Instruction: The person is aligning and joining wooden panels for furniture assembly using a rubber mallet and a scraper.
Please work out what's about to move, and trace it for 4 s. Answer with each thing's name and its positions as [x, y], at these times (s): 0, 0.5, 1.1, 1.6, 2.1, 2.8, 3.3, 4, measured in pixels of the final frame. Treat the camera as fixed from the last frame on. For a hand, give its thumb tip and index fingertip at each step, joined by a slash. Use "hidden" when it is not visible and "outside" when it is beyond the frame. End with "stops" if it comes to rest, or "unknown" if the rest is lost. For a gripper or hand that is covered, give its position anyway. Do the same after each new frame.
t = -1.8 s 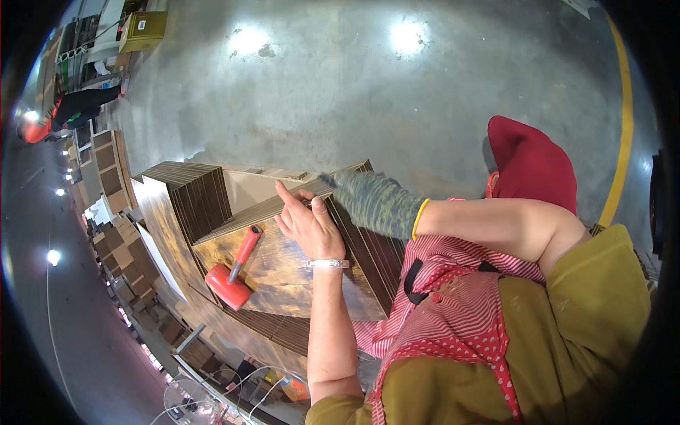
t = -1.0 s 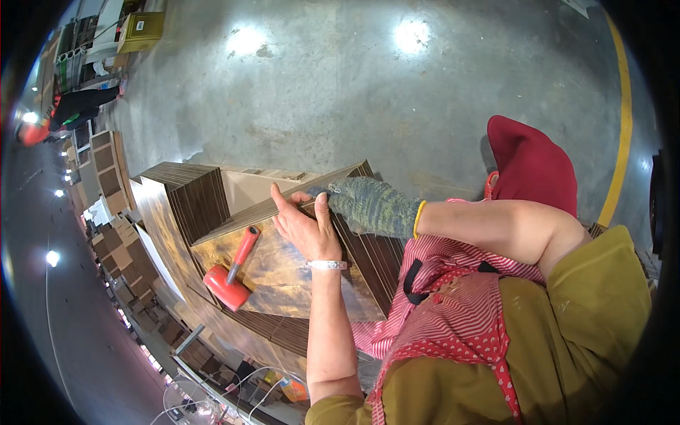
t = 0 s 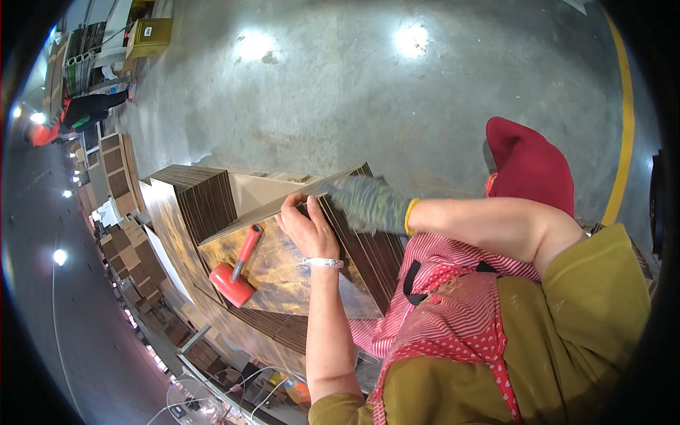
small metal scraper blade: [333, 188] [359, 166] [336, 179] [356, 172] [335, 183] [335, 183] [333, 176] [343, 166]
left hand: [311, 198]/[299, 196] [320, 199]/[312, 197] [308, 202]/[305, 198] [307, 200]/[305, 198] [305, 201]/[306, 201] [301, 202]/[306, 198] [299, 204]/[305, 200] [324, 183]/[313, 188]
right hand: [348, 216]/[331, 193] [366, 185]/[357, 165] [359, 212]/[333, 177] [371, 191]/[354, 169] [350, 202]/[342, 190] [346, 206]/[341, 193] [342, 208]/[337, 196] [360, 199]/[344, 173]

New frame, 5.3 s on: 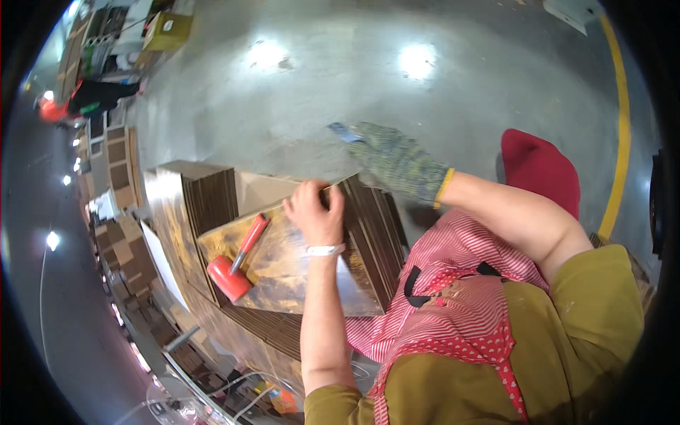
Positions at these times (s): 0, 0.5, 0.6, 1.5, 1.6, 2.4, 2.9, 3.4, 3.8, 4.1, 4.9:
small metal scraper blade: [343, 133] [380, 132] [385, 146] [441, 261] [436, 278] [395, 309] [406, 257] [411, 250] [412, 253] [411, 253] [406, 248]
left hand: [335, 188]/[324, 187] [337, 228]/[321, 203] [340, 251]/[324, 222] [338, 247]/[318, 213] [340, 245]/[321, 211] [325, 232]/[316, 201] [313, 229]/[300, 195] [315, 224]/[307, 197] [371, 301]/[385, 286] [369, 291]/[378, 289] [341, 294]/[332, 259]
right hand: [364, 170]/[343, 137] [389, 149]/[388, 157] [391, 160]/[390, 170] [438, 266]/[431, 270] [430, 282]/[425, 287] [395, 313]/[381, 316] [400, 261]/[396, 264] [406, 252]/[402, 253] [408, 258]/[404, 257] [406, 259]/[402, 257] [402, 252]/[396, 251]

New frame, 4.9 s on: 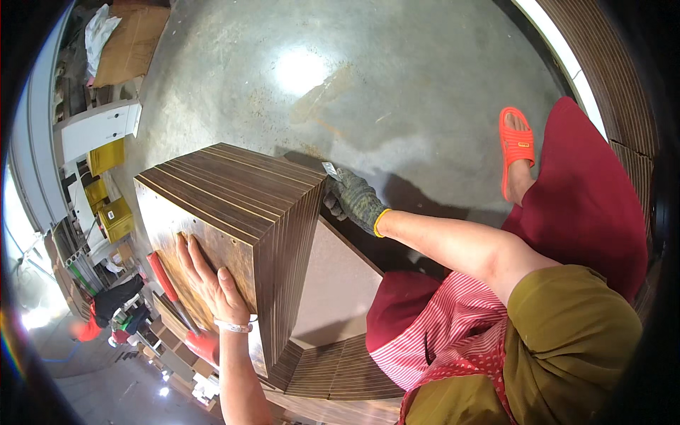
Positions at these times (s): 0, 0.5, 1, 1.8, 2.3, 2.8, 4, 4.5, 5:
small metal scraper blade: [331, 171] [331, 168] [335, 169] [321, 177] [276, 218] [321, 180] [216, 314] [254, 229] [247, 229]
right hand: [331, 178]/[328, 186] [329, 186]/[328, 186] [333, 179]/[326, 181] [321, 200]/[314, 190] [300, 242]/[284, 213] [312, 207]/[313, 178] [261, 332]/[236, 305] [275, 287]/[255, 257] [276, 275]/[253, 243]

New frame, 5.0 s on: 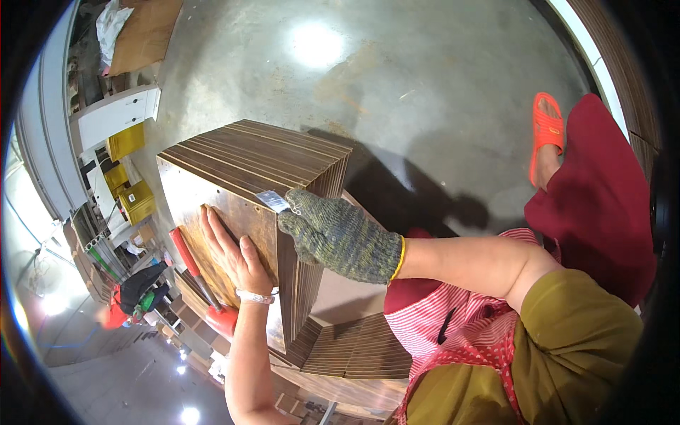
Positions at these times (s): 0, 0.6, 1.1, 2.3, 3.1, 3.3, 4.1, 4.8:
small metal scraper blade: [273, 201] [328, 166] [315, 156] [298, 176] [292, 177] [290, 180] [331, 153] [322, 155]
right hand: [301, 247]/[279, 214] [327, 202]/[322, 169] [320, 174]/[306, 167] [311, 211]/[301, 186] [308, 197]/[300, 170] [305, 198]/[307, 181] [335, 175]/[328, 172] [325, 159]/[316, 169]

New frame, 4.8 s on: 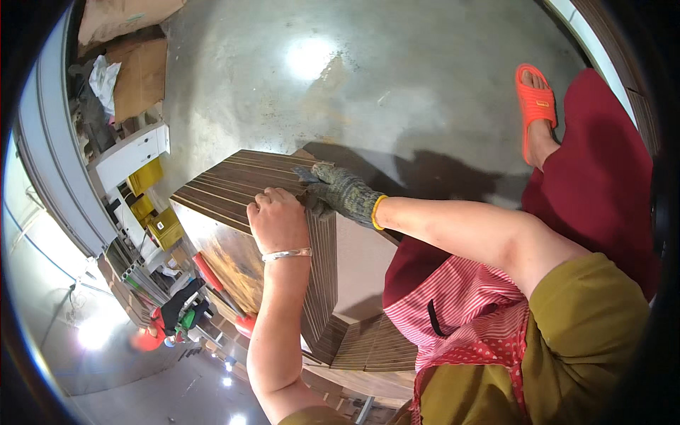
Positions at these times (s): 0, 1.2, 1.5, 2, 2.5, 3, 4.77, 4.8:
small metal scraper blade: [305, 174] [303, 174] [304, 173] [304, 174] [309, 166] [263, 228] [295, 201] [303, 189]
left hand: [295, 209]/[278, 200] [277, 242]/[243, 223] [275, 234]/[250, 221] [274, 231]/[255, 221] [249, 249]/[225, 225] unknown
right hand: [307, 178]/[302, 187] [313, 196]/[297, 176] [311, 183]/[303, 177] [310, 185]/[299, 178] [308, 176]/[302, 169] [290, 255]/[273, 232] [327, 201]/[308, 187] [327, 205]/[310, 193]

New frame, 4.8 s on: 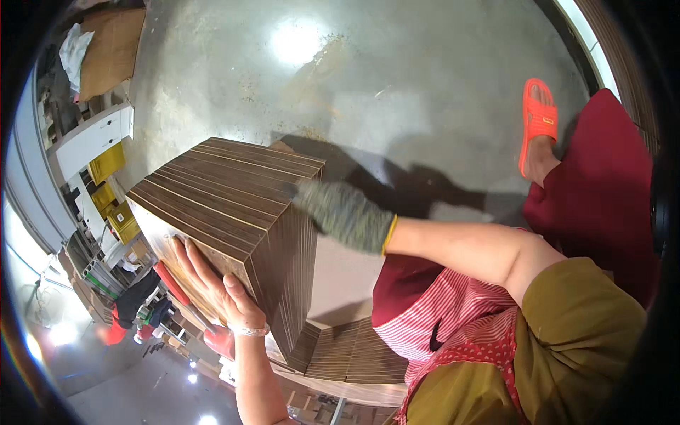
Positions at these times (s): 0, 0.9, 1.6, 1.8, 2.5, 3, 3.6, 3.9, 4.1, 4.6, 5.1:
small metal scraper blade: [287, 190] [338, 152] [342, 152] [327, 159] [321, 158] [275, 197] [251, 224] [215, 263] [243, 225] [242, 232] [273, 195]
right hand: [314, 210]/[294, 195] [344, 168]/[346, 171] [335, 165]/[340, 175] [335, 177]/[331, 173] [328, 183]/[321, 155] [308, 211]/[291, 195] [296, 244]/[265, 220] [276, 273]/[252, 252] [279, 269]/[258, 248] [285, 274]/[250, 244] [296, 224]/[281, 201]

